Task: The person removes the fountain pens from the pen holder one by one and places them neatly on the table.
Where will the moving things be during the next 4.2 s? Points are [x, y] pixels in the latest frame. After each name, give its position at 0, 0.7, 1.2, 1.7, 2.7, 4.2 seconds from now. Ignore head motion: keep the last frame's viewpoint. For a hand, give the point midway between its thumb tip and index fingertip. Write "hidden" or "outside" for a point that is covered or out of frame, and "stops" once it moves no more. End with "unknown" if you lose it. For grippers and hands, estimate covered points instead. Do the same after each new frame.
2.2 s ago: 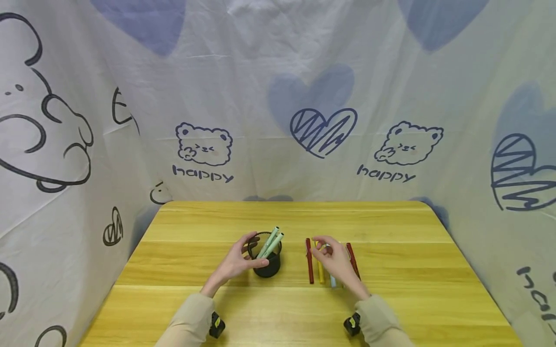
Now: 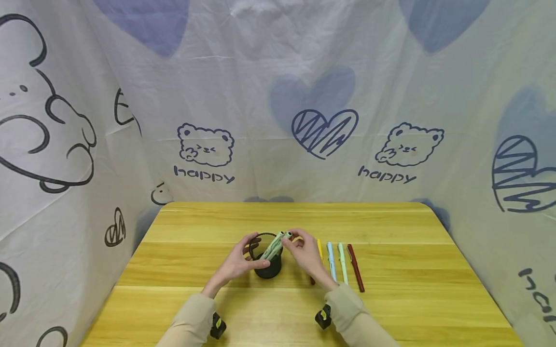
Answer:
mint green fountain pen: [275, 248] [285, 243] [292, 241] [299, 238] [316, 239] [345, 238]
right hand: [281, 234] [292, 231] [300, 230] [307, 228] [321, 223] [349, 221]

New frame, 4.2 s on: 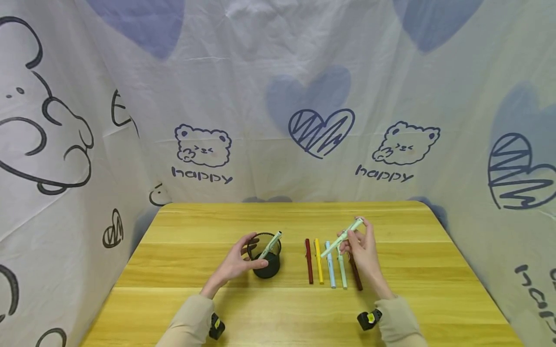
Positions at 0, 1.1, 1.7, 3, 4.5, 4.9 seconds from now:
mint green fountain pen: [342, 237] [367, 258] [366, 266] [365, 268] hidden hidden
right hand: [346, 220] [360, 239] [358, 251] [357, 253] [336, 244] [332, 246]

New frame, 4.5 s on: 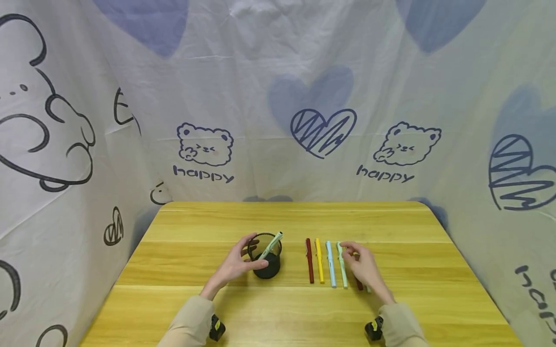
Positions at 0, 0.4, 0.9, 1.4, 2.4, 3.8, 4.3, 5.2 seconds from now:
right hand: [337, 244] [333, 245] [322, 245] [304, 242] [282, 236] [276, 239] [277, 239] [276, 233]

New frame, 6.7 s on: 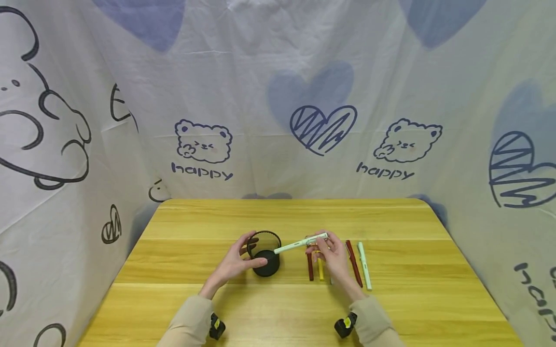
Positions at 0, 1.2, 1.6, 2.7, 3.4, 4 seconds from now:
mint green fountain pen: [301, 243] [358, 258] [370, 266] [381, 276] [376, 279] [377, 281]
right hand: [311, 232] [358, 239] [364, 242] [369, 250] [363, 253] [363, 256]

